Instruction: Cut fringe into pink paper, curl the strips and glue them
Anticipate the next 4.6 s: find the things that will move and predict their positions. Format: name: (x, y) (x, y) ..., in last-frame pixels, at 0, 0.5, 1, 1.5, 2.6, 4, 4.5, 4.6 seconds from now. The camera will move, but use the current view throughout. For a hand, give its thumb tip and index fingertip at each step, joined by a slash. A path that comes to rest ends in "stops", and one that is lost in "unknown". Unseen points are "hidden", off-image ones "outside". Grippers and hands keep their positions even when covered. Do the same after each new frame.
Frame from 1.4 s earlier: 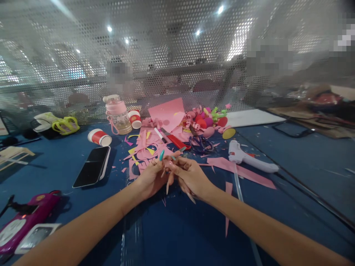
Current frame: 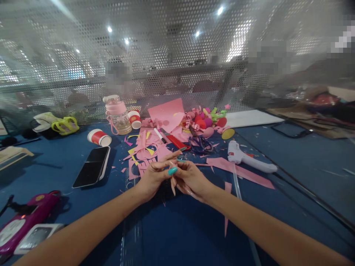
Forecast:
small pink paper piece: (172, 167) (170, 164) (169, 164) (168, 165) (170, 167) (168, 164) (166, 162) (166, 161)
left hand: (176, 169)/(178, 174) (170, 165)/(178, 153) (163, 159)/(179, 151) (169, 163)/(176, 151) (173, 167)/(173, 169) (170, 165)/(178, 151) (168, 160)/(174, 163) (166, 157)/(174, 159)

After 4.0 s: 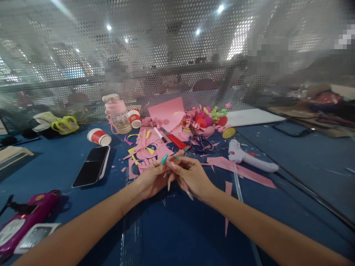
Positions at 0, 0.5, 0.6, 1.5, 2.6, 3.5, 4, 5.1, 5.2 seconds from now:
left hand: (170, 164)/(178, 150) (168, 159)/(174, 162) (166, 157)/(174, 158) (174, 165)/(174, 165) (176, 165)/(181, 159) (170, 161)/(177, 160) (172, 164)/(178, 164) (175, 165)/(182, 162) (175, 164)/(181, 164)
right hand: (169, 163)/(170, 169) (169, 162)/(171, 169) (170, 161)/(172, 169) (168, 166)/(170, 171) (171, 163)/(172, 168) (173, 157)/(176, 170) (176, 157)/(176, 169) (172, 162)/(176, 180) (172, 161)/(175, 180)

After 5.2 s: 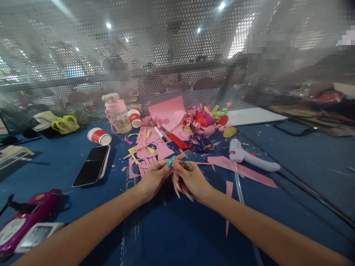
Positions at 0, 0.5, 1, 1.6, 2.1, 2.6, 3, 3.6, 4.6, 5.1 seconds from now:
left hand: (175, 164)/(181, 164) (170, 161)/(174, 164) (174, 162)/(174, 161) (172, 165)/(185, 170) (168, 160)/(171, 159) (172, 162)/(172, 172) (171, 161)/(173, 170) (172, 162)/(171, 172) stops
right hand: (172, 160)/(176, 180) (169, 162)/(172, 175) (171, 160)/(174, 176) (172, 159)/(176, 171) (170, 159)/(177, 178) (174, 155)/(174, 170) (172, 158)/(178, 172) (173, 161)/(179, 173) stops

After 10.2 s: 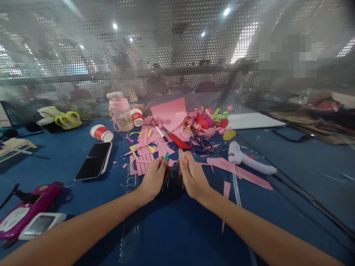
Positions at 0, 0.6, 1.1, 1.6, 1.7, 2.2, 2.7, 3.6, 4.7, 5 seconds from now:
small pink paper piece: (171, 163) (173, 166) (172, 165) (173, 166) (173, 166) (172, 165) (172, 164) (172, 168) stops
left hand: (170, 157)/(167, 168) (174, 160)/(169, 170) (172, 158)/(168, 169) (173, 159)/(167, 169) (173, 159)/(167, 169) (170, 161)/(167, 169) (169, 160)/(168, 171) (167, 163)/(169, 173) stops
right hand: (180, 157)/(179, 165) (172, 165)/(172, 168) (172, 164)/(173, 168) (171, 165)/(172, 169) (170, 165)/(172, 169) (171, 165)/(174, 173) (173, 161)/(174, 170) (175, 161)/(167, 167) (174, 163)/(167, 170) (173, 163)/(169, 174)

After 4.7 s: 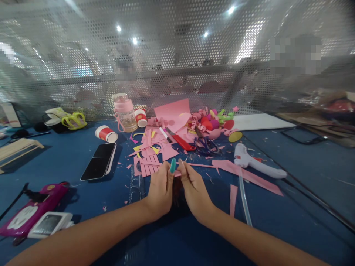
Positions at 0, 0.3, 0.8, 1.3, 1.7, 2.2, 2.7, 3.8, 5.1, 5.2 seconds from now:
small pink paper piece: (177, 173) (177, 173) (178, 175) (177, 173) (175, 168) (174, 169) (174, 171) (175, 165) (176, 171) (175, 170)
left hand: (171, 168)/(174, 177) (172, 167)/(175, 177) (173, 169)/(175, 178) (171, 166)/(177, 172) (168, 160)/(173, 166) (169, 161)/(173, 161) (168, 164)/(172, 163) (170, 163)/(173, 165) (171, 164)/(175, 164) (172, 162)/(176, 164)
right hand: (179, 165)/(172, 172) (178, 166)/(175, 176) (179, 168)/(178, 181) (179, 165)/(177, 175) (181, 164)/(179, 174) (177, 164)/(176, 173) (175, 166)/(176, 176) (178, 165)/(180, 175) (179, 165)/(176, 176) (180, 165)/(177, 175)

